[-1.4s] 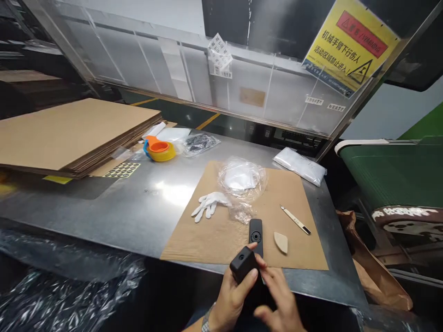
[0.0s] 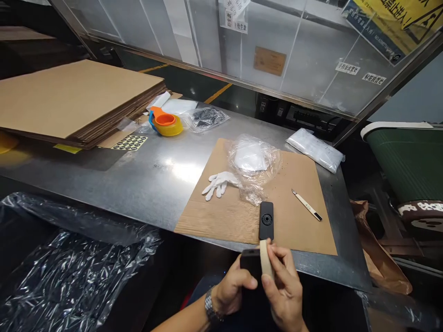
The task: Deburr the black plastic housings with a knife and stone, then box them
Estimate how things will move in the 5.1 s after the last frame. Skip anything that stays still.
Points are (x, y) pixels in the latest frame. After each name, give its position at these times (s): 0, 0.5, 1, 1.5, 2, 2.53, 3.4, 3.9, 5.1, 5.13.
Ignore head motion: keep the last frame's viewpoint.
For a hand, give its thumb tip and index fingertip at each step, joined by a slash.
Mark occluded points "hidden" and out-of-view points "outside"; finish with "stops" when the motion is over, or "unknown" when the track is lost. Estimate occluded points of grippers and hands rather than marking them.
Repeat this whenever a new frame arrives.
black plastic housing: (252, 275) (247, 276) (239, 294) (243, 267) (240, 255) (248, 258) (258, 286) (256, 281) (227, 236) (226, 236)
beige wedge-shaped stone: (265, 259) (267, 260) (255, 277) (246, 278) (243, 285) (303, 225) stops
slim utility knife: (307, 205) (307, 205) (307, 205) (307, 205) (307, 205) (307, 205) (307, 205) (307, 205) (250, 292) (250, 292)
left hand: (251, 284)/(269, 252) (241, 233)/(260, 236) (243, 242)/(264, 243) (252, 234)/(260, 231) (236, 225)/(242, 226) (258, 256)/(254, 231) (271, 292)/(269, 287) (252, 251)/(271, 259) (212, 217)/(222, 207) (212, 217)/(221, 207)
right hand: (268, 277)/(268, 249) (270, 280)/(266, 254) (260, 289)/(247, 264) (250, 295)/(239, 271) (247, 299)/(235, 286) (298, 228)/(302, 218) (270, 280)/(271, 281) (281, 249)/(275, 250) (243, 276)/(243, 302) (242, 276)/(242, 302)

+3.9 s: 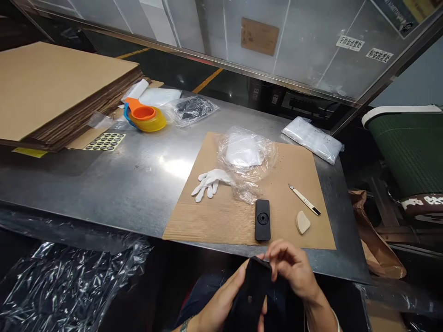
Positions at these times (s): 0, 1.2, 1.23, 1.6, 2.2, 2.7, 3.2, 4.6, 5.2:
black plastic housing: (251, 297) (218, 244) (218, 244) (214, 245) (212, 246) (211, 246) stops
slim utility knife: (305, 200) (241, 304) (240, 304) (236, 308) (234, 310) (235, 309) (233, 309) (237, 303) (236, 305)
left hand: (246, 261)/(268, 265) (200, 225)/(212, 211) (199, 225)/(211, 211) (194, 227)/(206, 213) (192, 230)/(202, 214) (189, 232)/(197, 213) (184, 235)/(195, 214) (186, 236)/(197, 214) (187, 238)/(193, 214)
right hand: (278, 257)/(272, 256) (236, 292)/(237, 316) (235, 292)/(237, 317) (229, 297)/(234, 324) (228, 296)/(233, 326) (227, 297)/(232, 325) (225, 296)/(228, 324) (229, 292)/(234, 322) (227, 293)/(233, 325)

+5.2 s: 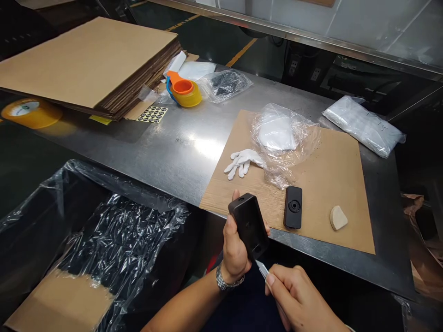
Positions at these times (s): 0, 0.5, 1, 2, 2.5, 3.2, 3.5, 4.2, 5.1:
black plastic housing: (250, 227) (248, 226) (239, 226) (227, 231) (229, 231) (245, 224) (250, 227) (252, 230) (252, 231)
slim utility knife: (274, 287) (278, 284) (289, 271) (268, 277) (273, 276) (291, 259) (292, 265) (292, 273) (293, 274)
left hand: (231, 213)/(232, 191) (227, 211)/(230, 190) (215, 213)/(225, 191) (194, 235)/(202, 202) (201, 225)/(205, 199) (228, 206)/(251, 211) (236, 205)/(258, 213) (237, 207)/(247, 196) (236, 209)/(246, 195)
right hand: (265, 272)/(269, 303) (269, 272)/(271, 298) (280, 270)/(275, 274) (272, 273)/(264, 255) (278, 273)/(267, 252) (289, 263)/(279, 241) (292, 267)/(281, 247) (291, 275)/(284, 252) (291, 277)/(284, 255)

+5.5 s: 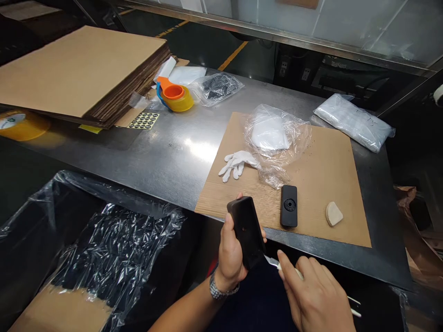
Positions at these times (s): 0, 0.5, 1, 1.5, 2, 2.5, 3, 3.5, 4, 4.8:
black plastic housing: (246, 231) (250, 231) (250, 230) (254, 228) (263, 242) (263, 259) (270, 270) (270, 274) (264, 259) (264, 273)
slim utility knife: (289, 270) (286, 267) (285, 265) (306, 252) (320, 210) stops
left hand: (230, 211)/(240, 197) (237, 207)/(248, 198) (236, 211)/(245, 199) (245, 207)/(263, 216) (259, 220)/(279, 240) (267, 232)/(280, 247) (263, 239)/(286, 275) (262, 241)/(285, 282) (256, 231)/(273, 247) (257, 241)/(287, 274)
right hand: (285, 272)/(279, 251) (290, 270)/(284, 263) (286, 266)/(282, 266) (300, 231)/(289, 235) (294, 223)/(286, 211) (252, 279)/(252, 266) (282, 232)/(274, 233) (284, 236)/(275, 230) (272, 264)/(279, 224) (288, 240)/(282, 227)

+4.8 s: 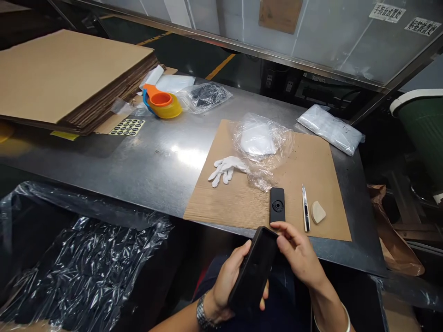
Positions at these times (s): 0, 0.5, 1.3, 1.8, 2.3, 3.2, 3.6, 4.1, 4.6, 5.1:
black plastic housing: (254, 270) (264, 254) (248, 252) (244, 280) (243, 283) (249, 288) stops
left hand: (247, 241)/(275, 269) (259, 243)/(268, 231) (238, 242)/(236, 219) (241, 258)/(248, 248) (240, 264)/(247, 251) (251, 266)/(256, 262) (252, 264)/(257, 261) (253, 266)/(257, 263) stops
right hand: (276, 236)/(270, 226) (276, 232)/(267, 227) (275, 261)/(262, 260) (254, 287)/(251, 268) (255, 281)/(249, 271) (258, 276)/(250, 261) (258, 272)/(252, 260) (260, 274)/(251, 263) (260, 264)/(252, 260) (258, 267)/(256, 265)

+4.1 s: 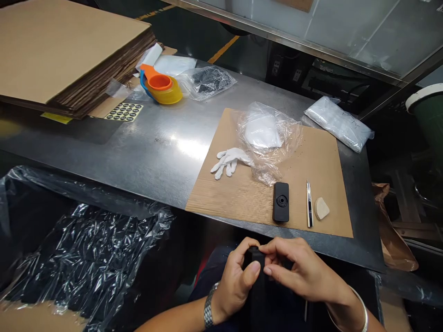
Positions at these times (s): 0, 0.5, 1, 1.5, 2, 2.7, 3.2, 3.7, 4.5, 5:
black plastic housing: (257, 284) (257, 283) (258, 285) (258, 285) (258, 285) (269, 238) (276, 242) (276, 251) (275, 256) (275, 256)
left hand: (260, 263)/(263, 259) (260, 262)/(264, 258) (261, 262)/(265, 260) (261, 262)/(266, 261) (261, 262)/(265, 261) (256, 252)/(251, 238) (257, 256)/(264, 247) (265, 266)/(272, 249) (267, 266)/(272, 252) (268, 265)/(274, 256)
right hand: (267, 272)/(258, 260) (267, 261)/(259, 256) (265, 264)/(263, 262) (266, 261)/(264, 264) (267, 262)/(262, 264) (287, 231)/(282, 214) (291, 226)/(286, 211) (287, 234)/(279, 215) (283, 238)/(276, 221) (284, 238)/(276, 221)

